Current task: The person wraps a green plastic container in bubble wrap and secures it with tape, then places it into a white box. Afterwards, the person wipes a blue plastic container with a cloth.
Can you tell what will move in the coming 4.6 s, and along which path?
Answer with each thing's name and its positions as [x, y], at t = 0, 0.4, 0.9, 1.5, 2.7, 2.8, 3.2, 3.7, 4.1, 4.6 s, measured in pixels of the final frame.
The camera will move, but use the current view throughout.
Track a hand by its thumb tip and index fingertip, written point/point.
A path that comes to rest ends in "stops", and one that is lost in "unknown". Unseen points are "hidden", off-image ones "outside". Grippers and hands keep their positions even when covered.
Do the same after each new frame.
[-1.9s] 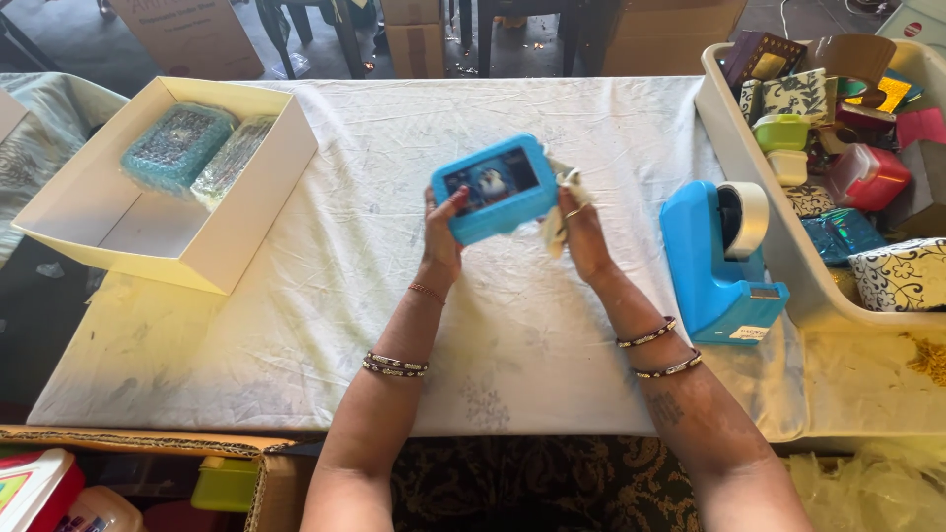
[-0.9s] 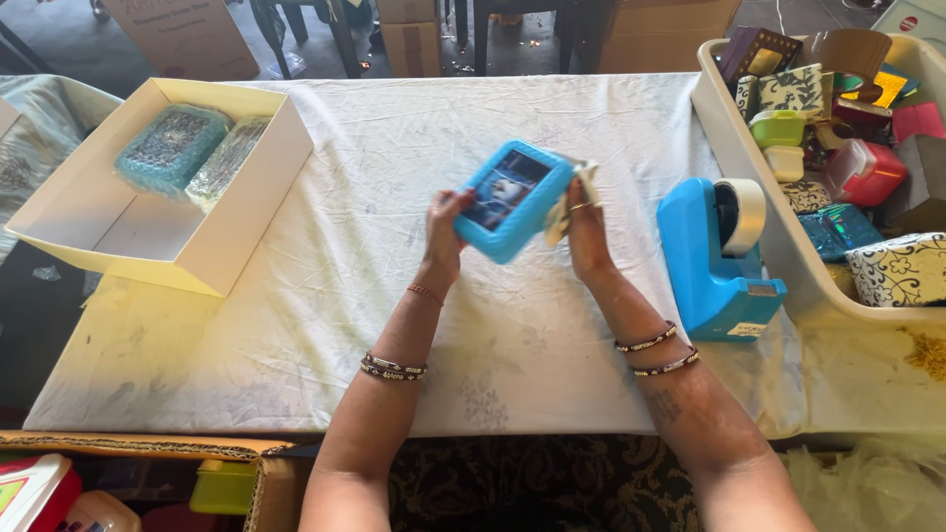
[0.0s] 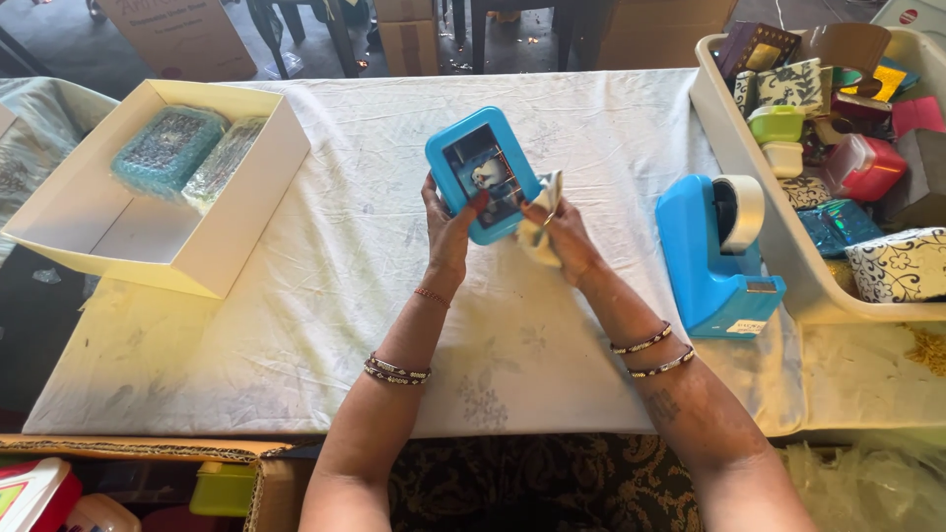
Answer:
blue plastic container with penguin picture: [483, 174] [531, 205] [534, 211] [533, 220] [480, 186] [471, 182] [543, 219] [531, 221] [523, 206] [526, 207]
cream wiping cloth: [542, 219] [589, 175] [504, 186] [585, 183] [553, 206] [542, 210] [493, 191] [574, 177] [588, 188] [592, 181]
left hand: [480, 192]/[439, 166] [489, 196]/[458, 165] [507, 217]/[483, 181] [509, 218]/[493, 182] [449, 193]/[438, 175] [444, 189]/[429, 173] [507, 231]/[480, 194] [520, 222]/[496, 190] [485, 208]/[483, 186] [486, 207]/[486, 189]
right hand: [528, 203]/[522, 199] [577, 175]/[574, 170] [487, 244]/[483, 190] [597, 173]/[580, 174] [549, 188]/[532, 188] [545, 192]/[534, 186] [479, 258]/[473, 207] [568, 178]/[567, 154] [587, 175]/[566, 174] [591, 173]/[569, 169]

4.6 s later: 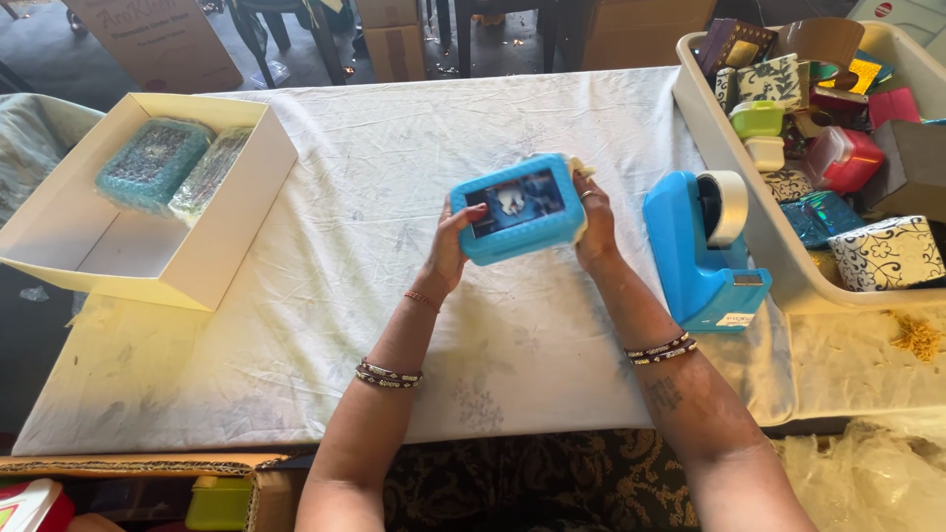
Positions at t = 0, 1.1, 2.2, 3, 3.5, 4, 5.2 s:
blue plastic container with penguin picture: [516, 208] [512, 212] [512, 223] [511, 220] [489, 204] [513, 222] [476, 191]
cream wiping cloth: [581, 180] [562, 182] [568, 168] [561, 178] [554, 182] [560, 164] [530, 216]
left hand: [476, 209]/[476, 191] [497, 217]/[492, 193] [497, 218]/[482, 189] [493, 213]/[477, 192] [452, 194]/[450, 185] [470, 207]/[474, 196] [467, 200]/[451, 185]
right hand: [580, 173]/[558, 169] [561, 186]/[542, 189] [558, 203]/[557, 163] [560, 183]/[554, 181] [554, 182]/[531, 185] [570, 174]/[546, 175] [525, 205]/[511, 202]

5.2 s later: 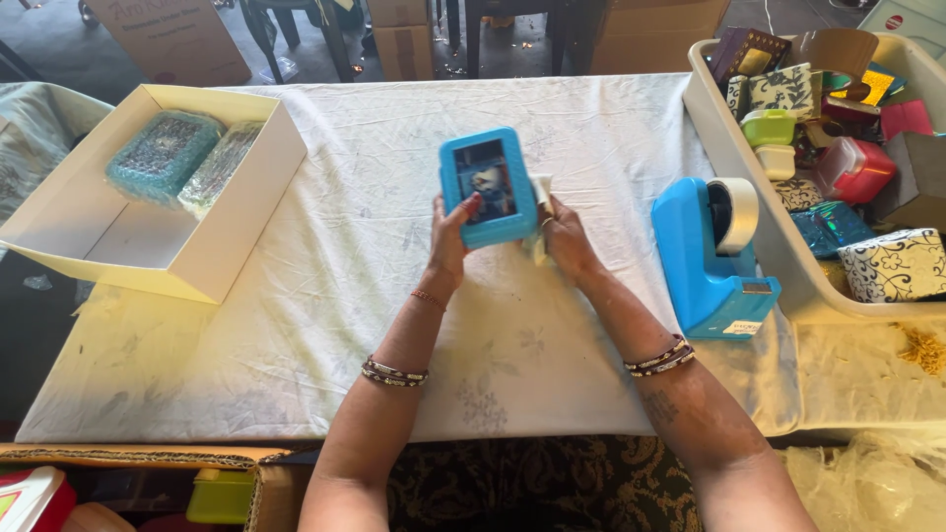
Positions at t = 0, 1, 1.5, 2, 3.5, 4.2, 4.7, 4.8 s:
blue plastic container with penguin picture: [488, 188] [524, 217] [517, 216] [514, 205] [520, 210] [507, 178] [529, 208] [525, 210]
cream wiping cloth: [541, 214] [532, 169] [549, 173] [575, 175] [576, 178] [582, 174] [485, 194] [505, 185]
left hand: [478, 197]/[462, 182] [507, 213]/[483, 179] [504, 208]/[484, 188] [477, 195]/[474, 185] [505, 212]/[487, 186] [455, 181]/[424, 167] [486, 203]/[476, 184] [498, 212]/[474, 178]
right hand: [536, 203]/[522, 200] [520, 215]/[523, 174] [534, 203]/[537, 163] [578, 175]/[554, 180] [570, 179]/[548, 189] [565, 180]/[558, 181] [481, 259]/[477, 201] [500, 233]/[495, 184]

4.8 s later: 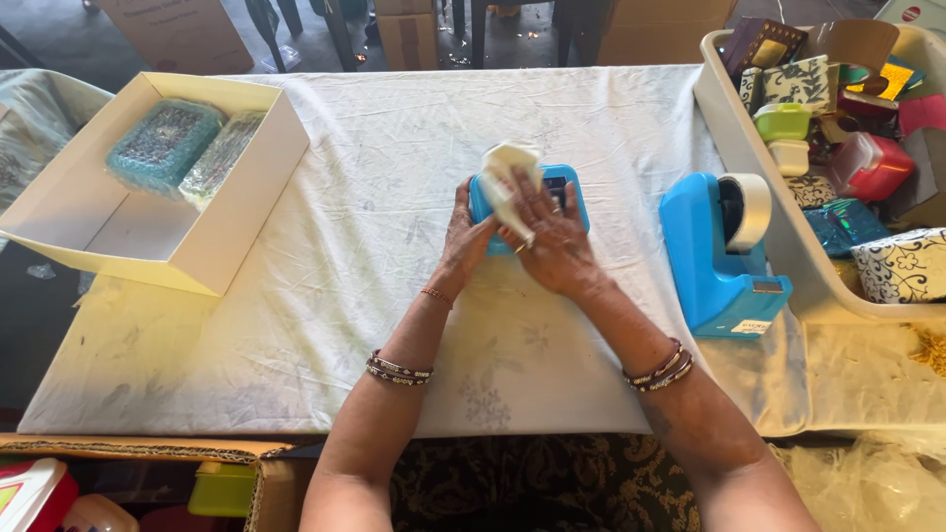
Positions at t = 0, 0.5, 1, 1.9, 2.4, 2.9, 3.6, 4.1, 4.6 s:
blue plastic container with penguin picture: [528, 208] [531, 214] [482, 180] [489, 184] [506, 204] [522, 208] [520, 208] [486, 190] [515, 217]
cream wiping cloth: [508, 183] [582, 171] [553, 189] [563, 190] [528, 177] [585, 183] [577, 167] [558, 194] [567, 170]
left hand: [501, 210]/[477, 176] [509, 215]/[488, 174] [453, 184]/[435, 170] [457, 187]/[442, 171] [497, 205]/[463, 171] [509, 214]/[478, 176] [482, 207]/[472, 182] [448, 187]/[437, 180] [495, 201]/[492, 194]
right hand: [503, 232]/[498, 182] [587, 172]/[571, 173] [554, 189]/[542, 184] [571, 181]/[542, 176] [517, 209]/[528, 164] [577, 180]/[580, 174] [585, 175]/[562, 172] [560, 187]/[544, 180] [569, 184]/[548, 179]

